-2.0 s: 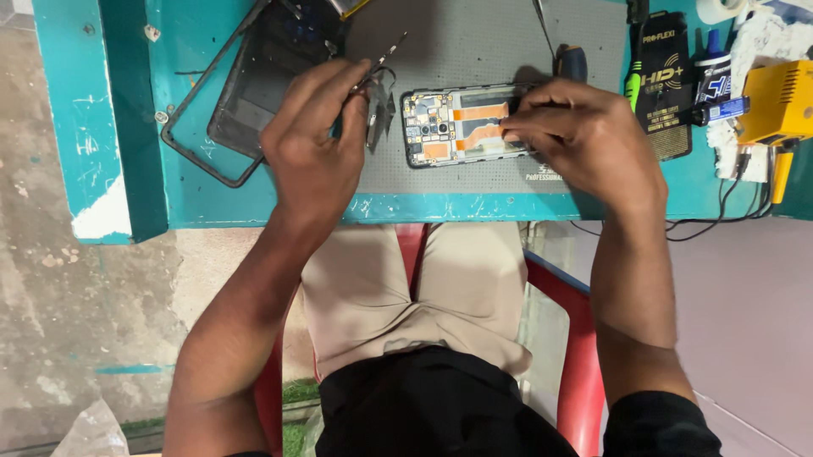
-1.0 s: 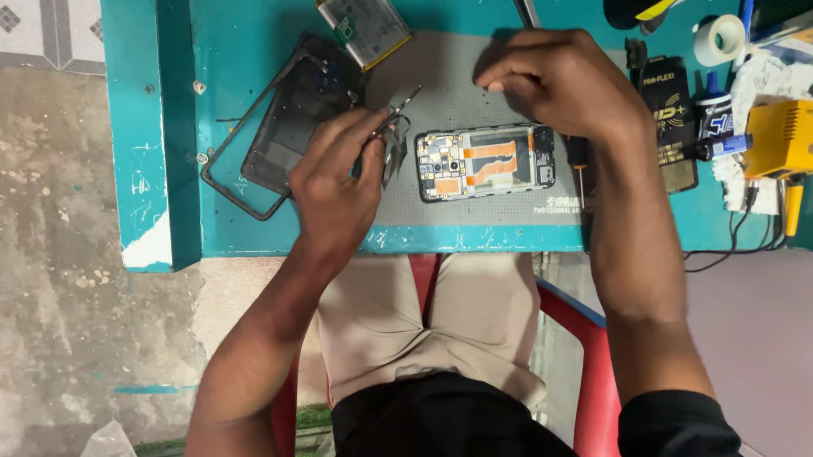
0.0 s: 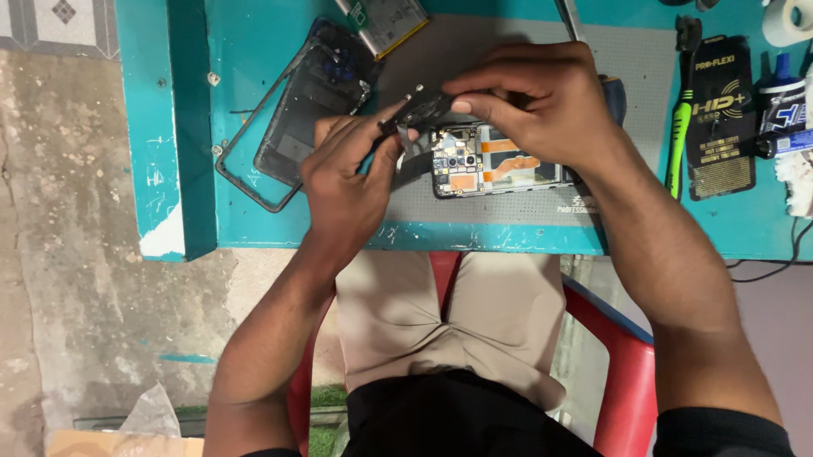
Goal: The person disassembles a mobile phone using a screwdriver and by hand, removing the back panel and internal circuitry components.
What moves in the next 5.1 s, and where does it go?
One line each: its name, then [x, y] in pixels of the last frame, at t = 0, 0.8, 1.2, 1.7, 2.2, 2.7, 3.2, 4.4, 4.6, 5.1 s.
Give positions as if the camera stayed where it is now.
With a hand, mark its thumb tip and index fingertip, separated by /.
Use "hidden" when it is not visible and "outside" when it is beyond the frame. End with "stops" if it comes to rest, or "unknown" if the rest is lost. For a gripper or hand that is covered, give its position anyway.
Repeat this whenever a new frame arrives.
black motherboard cover plate with metal shielding: [423, 110] [423, 96] [425, 88] [433, 71] [436, 71] [461, 48] [462, 60] [445, 138] stops
left hand: [401, 136]/[404, 106] [395, 134]/[381, 88] [396, 128]/[383, 87] [423, 148]/[428, 117] [437, 168]/[461, 141] [438, 157]/[441, 122] [437, 157]/[437, 123] [407, 135]/[408, 125] [409, 137]/[410, 130] [413, 140]/[408, 139]
right hand: [462, 103]/[459, 86] [463, 100]/[465, 83] [470, 93]/[475, 84] [478, 85]/[480, 81] [475, 82]/[481, 79] [511, 45]/[514, 43] [509, 57]/[511, 51] [469, 99]/[468, 101] [465, 101]/[468, 100] [467, 104]/[470, 107]

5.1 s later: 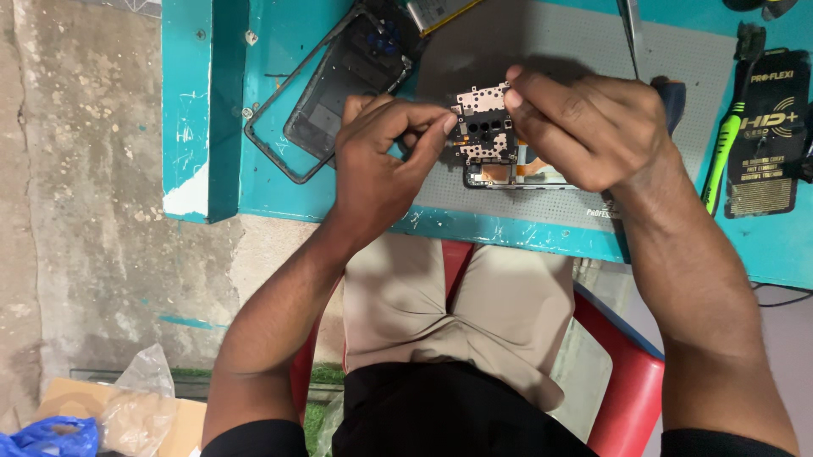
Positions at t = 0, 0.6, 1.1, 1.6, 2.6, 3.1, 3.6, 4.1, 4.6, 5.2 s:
black motherboard cover plate with metal shielding: [483, 124] [484, 119] [483, 122] [480, 125] [480, 123] [520, 76] [566, 22] [511, 77] [493, 88] [496, 84]
left hand: [451, 122]/[446, 121] [446, 124]/[450, 108] [447, 126]/[448, 116] [443, 122]/[445, 122] [439, 122]/[446, 113] [439, 114]/[442, 101] [438, 112]/[441, 97] [461, 131]/[448, 86] [474, 144]/[449, 115] [438, 113]/[437, 108]
right hand: [515, 87]/[518, 91] [517, 79]/[517, 84] [513, 82]/[514, 83] [510, 85]/[512, 86] [515, 82]/[514, 83] [569, 37]/[569, 52] [601, 17]/[594, 11] [532, 88]/[544, 95] [516, 119]/[526, 117] [526, 105]/[530, 108]

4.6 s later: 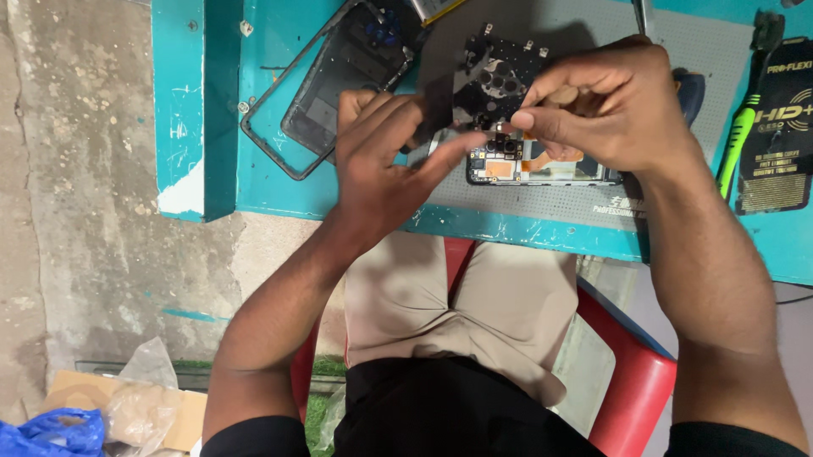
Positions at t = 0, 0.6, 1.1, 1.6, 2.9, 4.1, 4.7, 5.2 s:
black motherboard cover plate with metal shielding: [497, 83] [500, 78] [500, 76] [494, 81] [492, 101] [482, 100] [498, 115] [499, 122]
left hand: [477, 141]/[451, 111] [440, 108]/[439, 103] [431, 110]/[435, 102] [469, 157]/[479, 122] [465, 142]/[469, 103] [432, 124]/[450, 113] [462, 161]/[468, 162] [474, 176]/[468, 172]
right hand: [520, 115]/[531, 113] [531, 100]/[535, 104] [544, 90]/[546, 93] [535, 94]/[537, 92] [539, 110]/[526, 115] [534, 92]/[530, 96] [551, 77]/[546, 108] [549, 79]/[539, 96]

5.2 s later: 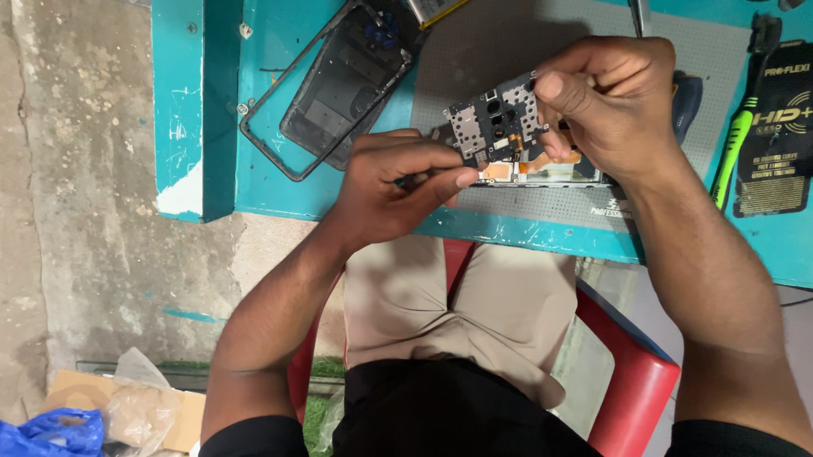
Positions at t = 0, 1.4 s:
right hand: [546, 80]/[537, 97] [552, 118]/[517, 132]

